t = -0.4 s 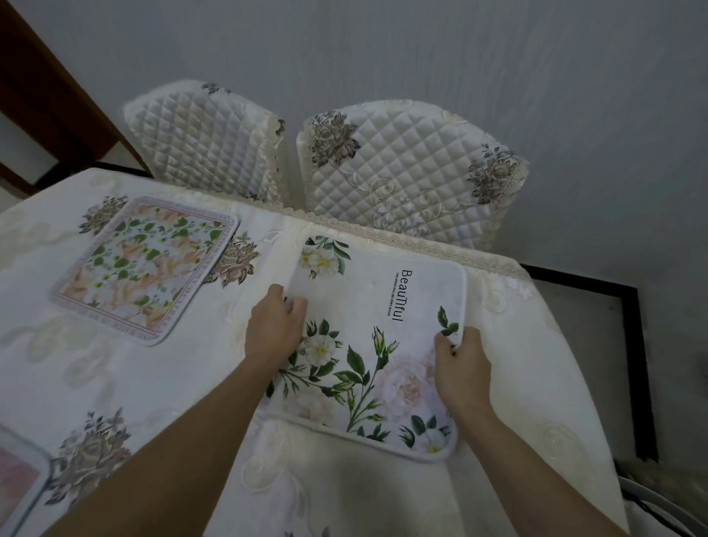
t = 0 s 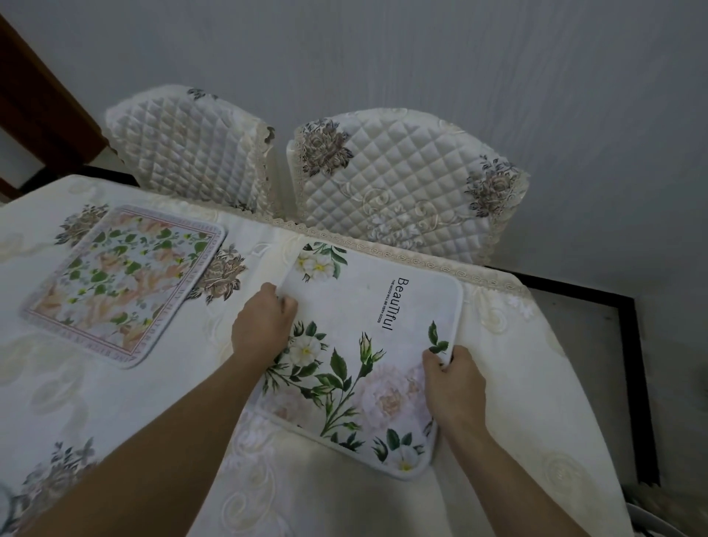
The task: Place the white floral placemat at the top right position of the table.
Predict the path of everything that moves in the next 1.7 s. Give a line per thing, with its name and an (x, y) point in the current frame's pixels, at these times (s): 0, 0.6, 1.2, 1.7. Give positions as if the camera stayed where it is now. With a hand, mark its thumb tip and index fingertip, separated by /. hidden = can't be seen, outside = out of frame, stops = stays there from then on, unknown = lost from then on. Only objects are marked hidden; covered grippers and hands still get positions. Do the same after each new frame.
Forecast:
left hand: (281, 297)/(274, 309) (285, 315)/(271, 309) (344, 319)/(356, 287) (319, 317)/(313, 276)
right hand: (431, 350)/(433, 364) (425, 356)/(450, 363) (339, 335)/(357, 299) (385, 359)/(427, 316)

